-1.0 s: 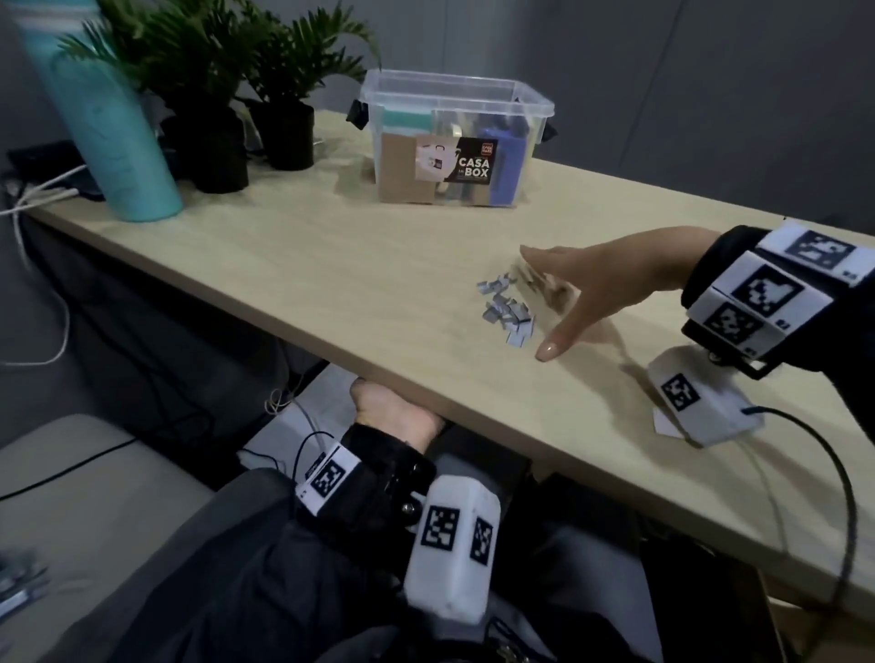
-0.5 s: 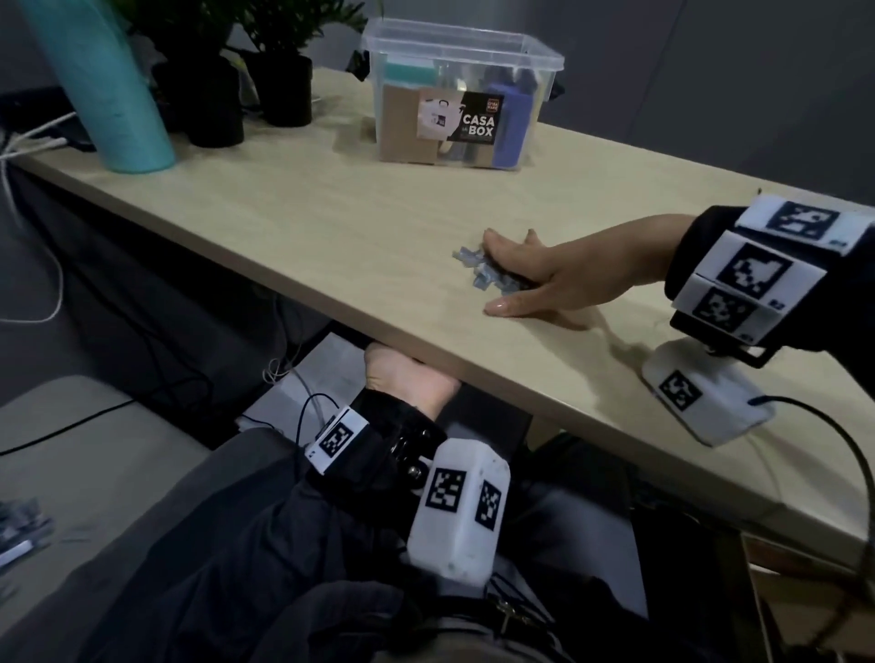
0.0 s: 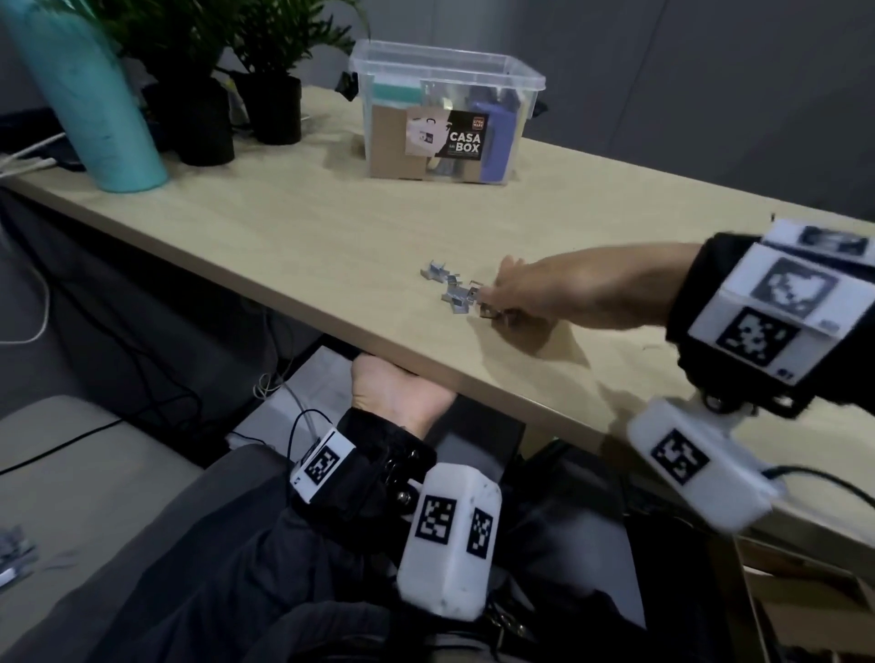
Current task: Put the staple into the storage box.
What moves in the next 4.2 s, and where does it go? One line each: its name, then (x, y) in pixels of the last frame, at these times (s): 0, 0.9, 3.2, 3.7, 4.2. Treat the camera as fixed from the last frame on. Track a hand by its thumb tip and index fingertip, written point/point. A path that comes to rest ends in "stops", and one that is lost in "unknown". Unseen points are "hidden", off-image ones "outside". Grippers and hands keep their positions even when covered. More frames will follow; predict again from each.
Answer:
bunch of silver staples: (458, 290) (371, 322) (392, 366) (373, 364) (357, 362)
right hand: (480, 290)/(494, 305) (386, 311)/(380, 301) (379, 279)/(403, 317) (395, 315)/(405, 366) (326, 249)/(341, 286)

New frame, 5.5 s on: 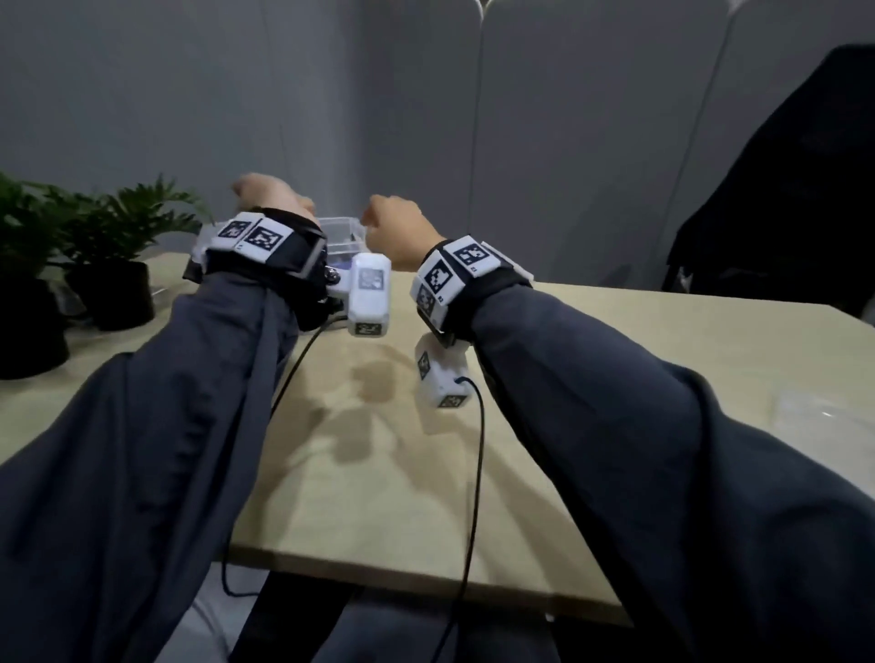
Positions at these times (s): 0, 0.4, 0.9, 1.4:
left hand: (241, 186)/(271, 181) (204, 159)/(241, 166) (269, 227)/(256, 241) (274, 270)/(263, 281)
right hand: (376, 231)/(372, 231) (351, 215)/(349, 213) (334, 232)/(331, 235) (336, 236)/(334, 242)

